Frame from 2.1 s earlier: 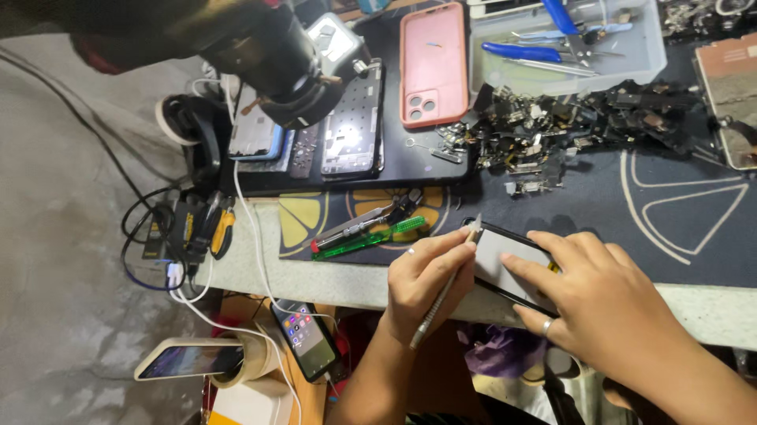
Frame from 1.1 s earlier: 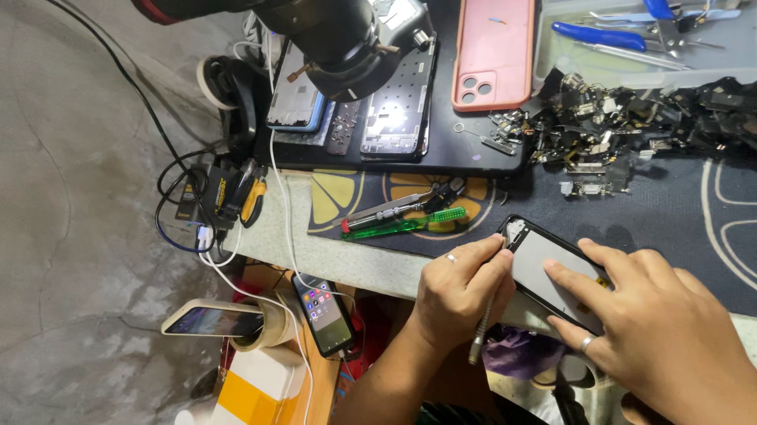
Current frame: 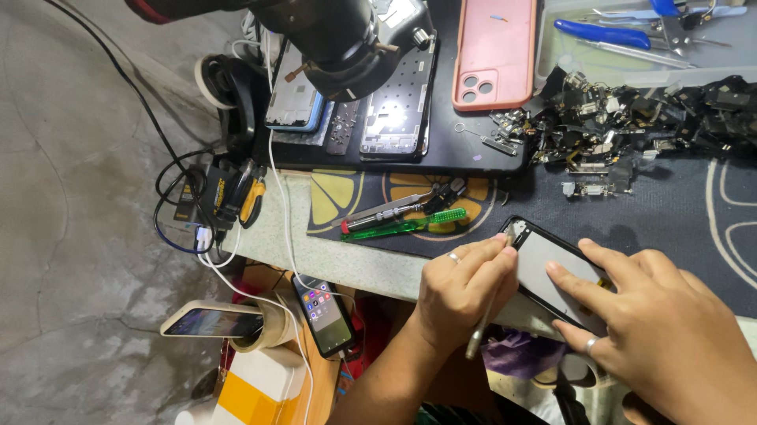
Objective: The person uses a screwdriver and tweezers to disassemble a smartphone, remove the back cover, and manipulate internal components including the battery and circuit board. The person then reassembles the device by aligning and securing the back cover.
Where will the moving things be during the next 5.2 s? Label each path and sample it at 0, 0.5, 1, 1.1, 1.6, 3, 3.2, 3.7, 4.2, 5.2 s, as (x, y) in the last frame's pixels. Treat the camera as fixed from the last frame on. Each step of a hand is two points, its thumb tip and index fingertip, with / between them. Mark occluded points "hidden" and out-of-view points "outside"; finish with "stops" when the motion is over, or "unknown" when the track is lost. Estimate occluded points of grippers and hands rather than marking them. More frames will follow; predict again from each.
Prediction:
black phone frame with yellow sticker: (561, 279) (564, 277) (563, 275) (564, 274) (574, 270) (573, 264) (571, 265) (571, 266) (589, 274) (589, 274)
thin strand of adhesive: hidden hidden hidden hidden hidden hidden hidden hidden (579, 226) (628, 231)
right hand: (564, 328)/(552, 270) (567, 330)/(552, 272) (566, 325)/(553, 269) (567, 325)/(554, 269) (585, 319)/(561, 262) (544, 224)/(532, 210) (548, 220)/(537, 209) (576, 218)/(565, 208) (627, 213)/(621, 212) outside/(739, 216)

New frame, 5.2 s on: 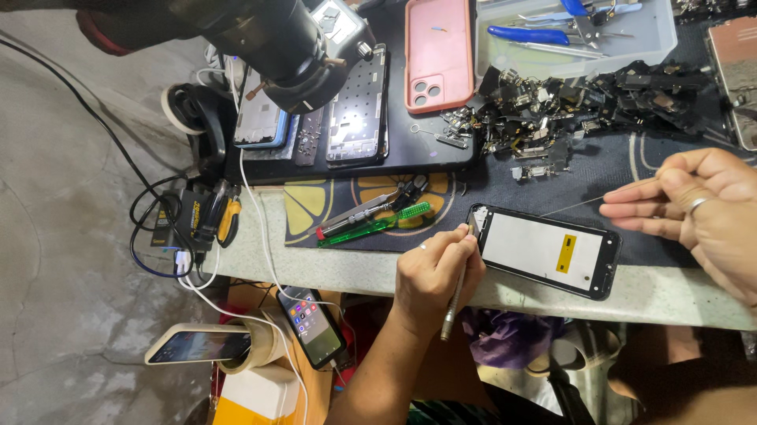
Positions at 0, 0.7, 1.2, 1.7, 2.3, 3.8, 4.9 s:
thin strand of adhesive: (572, 207) (601, 201) (627, 197) (629, 199) (584, 221) (645, 225) hidden
right hand: (674, 162)/(658, 181) (745, 156)/(701, 184) (751, 184)/(701, 194) outside/(721, 156) (599, 226)/(605, 209) (708, 226)/(711, 232) (632, 198)/(616, 208)

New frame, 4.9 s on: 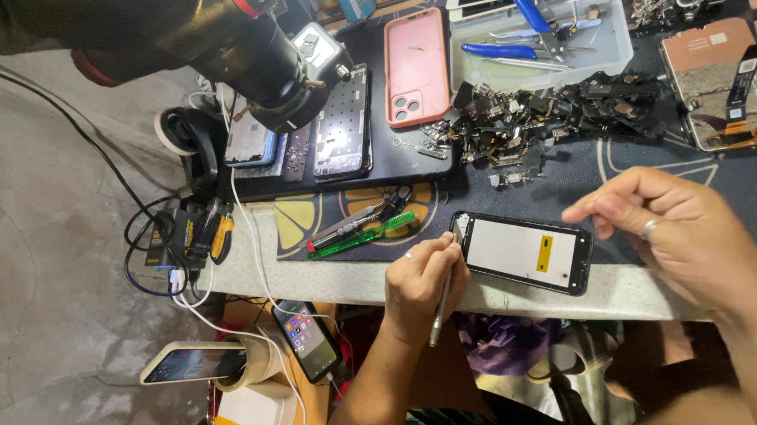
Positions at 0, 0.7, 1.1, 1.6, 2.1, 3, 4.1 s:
metal precision knife: (446, 288) (483, 261) (461, 265) (460, 260) (458, 258) (455, 259) (379, 280)
black phone frame with yellow sticker: (522, 253) (529, 253) (500, 240) (497, 236) (494, 237) (496, 238) (455, 252)
thin strand of adhesive: hidden hidden hidden hidden hidden (590, 291) (435, 198)
left hand: (457, 247)/(453, 246) (517, 279)/(508, 242) (510, 276)/(477, 246) (508, 274)/(471, 243) (505, 274)/(472, 241) (502, 273)/(471, 243) (408, 250)/(400, 247)
right hand: (610, 202)/(595, 212) (610, 178)/(597, 179) (572, 181)/(560, 176) (569, 211)/(558, 205) (599, 220)/(579, 205) (614, 291)/(612, 290) (442, 190)/(429, 181)

